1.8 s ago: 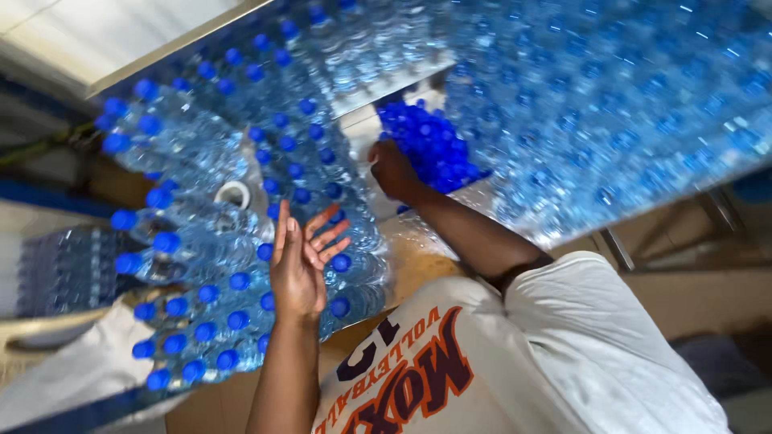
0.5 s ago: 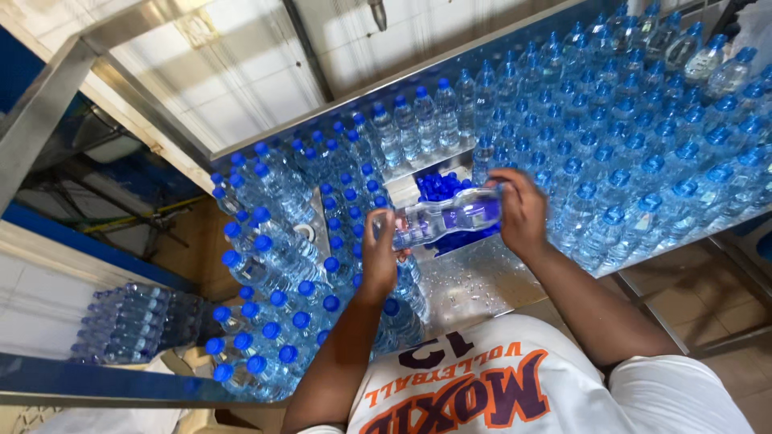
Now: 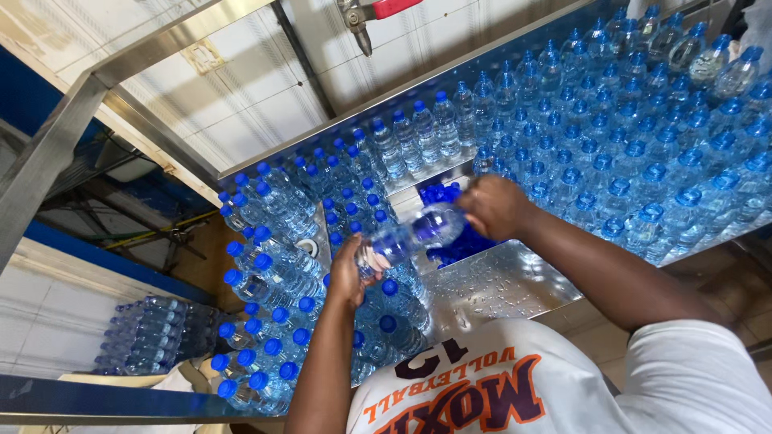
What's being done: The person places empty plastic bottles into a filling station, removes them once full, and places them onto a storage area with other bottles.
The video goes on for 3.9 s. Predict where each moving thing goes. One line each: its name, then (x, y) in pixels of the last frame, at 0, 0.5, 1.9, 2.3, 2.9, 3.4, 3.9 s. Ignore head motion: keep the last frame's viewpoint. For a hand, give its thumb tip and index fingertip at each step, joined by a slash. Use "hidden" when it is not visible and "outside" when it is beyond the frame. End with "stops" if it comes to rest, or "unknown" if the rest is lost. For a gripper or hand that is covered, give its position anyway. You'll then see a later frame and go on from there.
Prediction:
clear plastic water bottle: (413, 236) (402, 224) (382, 167) stops
clear plastic water bottle: hidden hidden hidden hidden (526, 229) (426, 240) (399, 238)
left hand: (355, 235)/(364, 237) (342, 227)/(351, 233) (393, 233)/(363, 213) (406, 246)/(382, 212) (417, 266)/(397, 233) (378, 264)/(375, 245) (336, 249)/(341, 248)
right hand: (453, 220)/(465, 212) (460, 183)/(459, 194) (415, 212)/(418, 211) (437, 201)/(445, 194) (509, 209)/(519, 202) (474, 191)/(464, 197) (449, 190)/(436, 197)

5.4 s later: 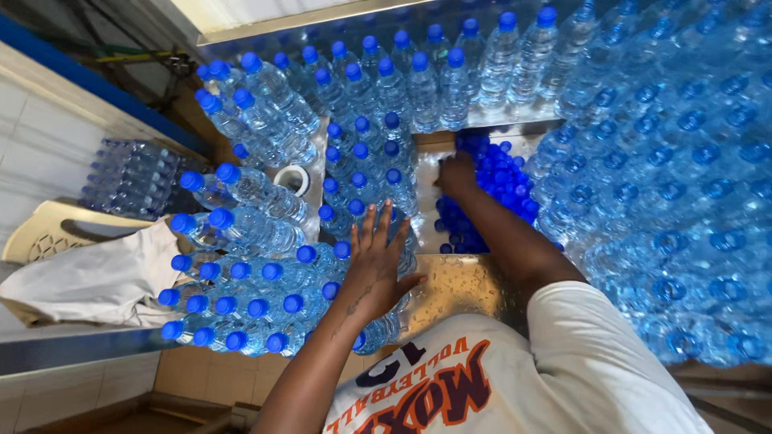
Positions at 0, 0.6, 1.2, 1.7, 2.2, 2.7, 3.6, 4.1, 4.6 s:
clear plastic water bottle: hidden (560, 207) (532, 254) (431, 279) (420, 278) (406, 290) (504, 112) (482, 95) (482, 95)
left hand: (426, 281)/(408, 220) (428, 310)/(419, 243) (393, 309)/(387, 240) (355, 249)/(370, 234) (349, 250)/(364, 248) (349, 253)/(367, 260) (418, 311)/(412, 249) (420, 308)/(414, 251) (414, 305)/(412, 249)
right hand: (436, 182)/(442, 166) (568, 184)/(575, 180) (550, 236)/(561, 245) (527, 277)/(498, 246) (512, 286)/(507, 247) (469, 319)/(486, 283) (481, 136)/(522, 108) (470, 128)/(505, 116) (466, 172)/(475, 162)

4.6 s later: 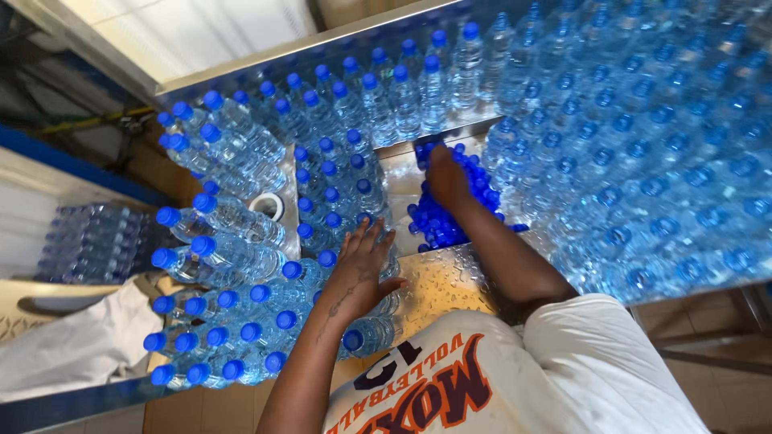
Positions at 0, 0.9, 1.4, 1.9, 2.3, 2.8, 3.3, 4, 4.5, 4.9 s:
clear plastic water bottle: hidden (444, 219) (411, 248) (410, 269) (411, 267) (455, 111) (457, 95) stops
clear plastic water bottle: hidden hidden hidden hidden hidden hidden hidden hidden (501, 162) (488, 287)
left hand: (406, 286)/(394, 235) (348, 212)/(370, 200) (336, 235)/(351, 247) (344, 250)/(353, 237) (355, 287)/(355, 282) (416, 261)/(385, 222) (410, 250)/(379, 219) (419, 262)/(391, 222) (410, 292)/(385, 245) (344, 255)/(347, 230)
right hand: (430, 169)/(437, 158) (515, 196)/(515, 189) (472, 238)/(497, 218) (485, 277)/(492, 255) (513, 213)/(465, 228) (443, 123)/(470, 103) (446, 110)/(475, 92) (446, 154)/(452, 146) (490, 126)/(501, 117) (510, 176)/(517, 183)

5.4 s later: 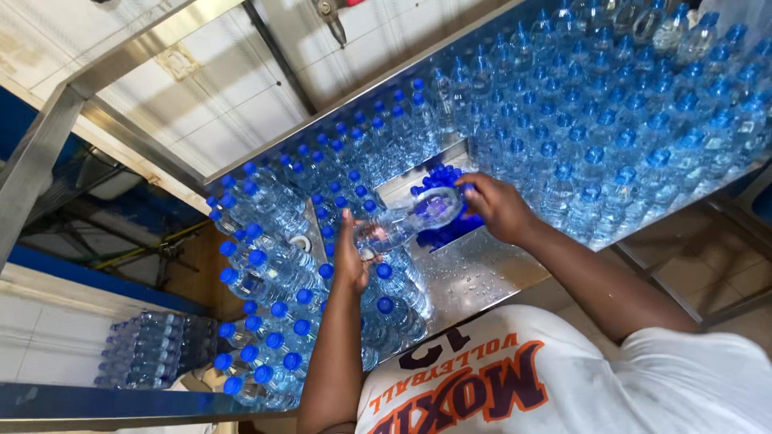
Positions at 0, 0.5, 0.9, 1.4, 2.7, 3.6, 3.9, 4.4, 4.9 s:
clear plastic water bottle: (410, 219) (407, 255) (420, 232) (399, 182) (383, 186) stops
clear plastic water bottle: hidden hidden hidden hidden hidden (578, 219) (575, 231) (445, 234) (404, 198)
left hand: (339, 212)/(359, 224) (354, 242)/(358, 243) (408, 244)/(395, 235) (410, 236)/(388, 218) (416, 238)/(400, 213) (428, 257)/(419, 226) (408, 258)/(398, 227) (367, 220)/(403, 217) (350, 216)/(354, 216)
right hand: (466, 193)/(457, 183) (462, 250)/(458, 235) (453, 179)/(432, 207) (389, 195)/(396, 178) (428, 256)/(430, 250) (574, 183)/(593, 173) (568, 200)/(589, 191) (493, 204)/(490, 192) (461, 150)/(442, 131)

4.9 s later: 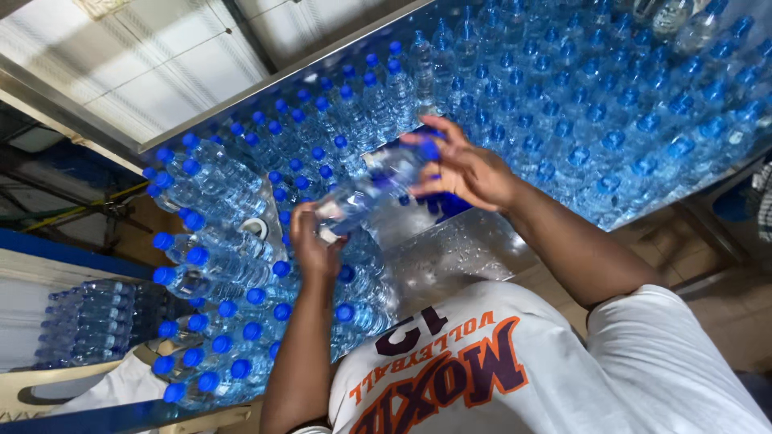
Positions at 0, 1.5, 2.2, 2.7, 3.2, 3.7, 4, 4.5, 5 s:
clear plastic water bottle: (372, 190) (382, 161) (356, 171) stops
clear plastic water bottle: hidden hidden hidden (530, 182) (471, 206) (365, 199) (379, 210) (366, 203) (380, 174)
left hand: (309, 206)/(315, 205) (372, 223)/(326, 185) (367, 231)/(332, 197) (390, 234)/(362, 189) (384, 226)/(366, 196) (295, 203)/(315, 201) (314, 220)/(324, 220) (301, 213)/(311, 218) (360, 235)/(335, 203)
right hand: (439, 148)/(419, 119) (364, 190)/(388, 169) (399, 197)/(399, 199) (531, 155)/(545, 140) (496, 185)/(503, 184) (426, 174)/(412, 147) (440, 179)/(417, 164) (411, 171)/(415, 179) (381, 157)/(379, 151)

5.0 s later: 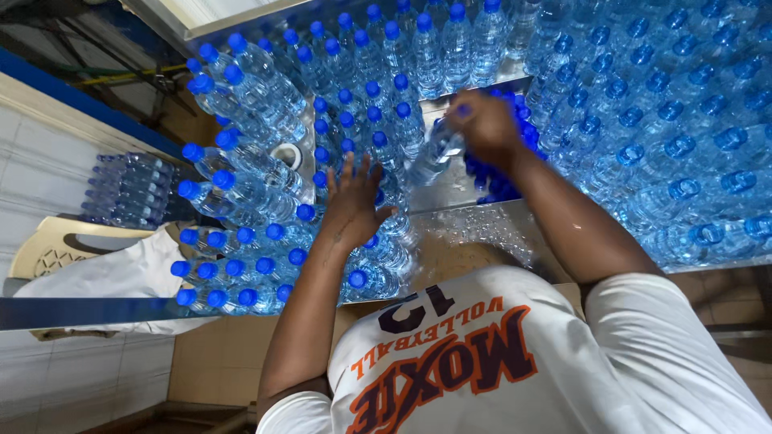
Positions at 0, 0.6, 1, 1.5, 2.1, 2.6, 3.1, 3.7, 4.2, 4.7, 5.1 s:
clear plastic water bottle: (437, 149) (412, 150) stops
clear plastic water bottle: hidden hidden hidden (588, 193) (431, 185) (413, 183) (444, 173) (411, 183) stops
clear plastic water bottle: hidden hidden hidden hidden hidden hidden hidden hidden hidden (568, 150) (533, 143)
left hand: (396, 210)/(379, 166) (396, 213)/(379, 175) (413, 213)/(399, 167) (425, 218)/(410, 169) (382, 176)/(382, 152) (352, 174)/(356, 179) (428, 207)/(404, 172) (396, 212)/(375, 176) (403, 219)/(376, 175) (418, 218)/(401, 170) (386, 183)/(393, 150)
right hand: (443, 127)/(443, 120) (451, 159)/(458, 155) (513, 136)/(525, 142) (596, 161)/(607, 154) (522, 145)/(499, 134) (492, 133)/(474, 143) (497, 120)/(483, 132) (394, 172)/(393, 158) (475, 187)/(479, 183) (579, 123)/(594, 108) (579, 137)/(590, 142)

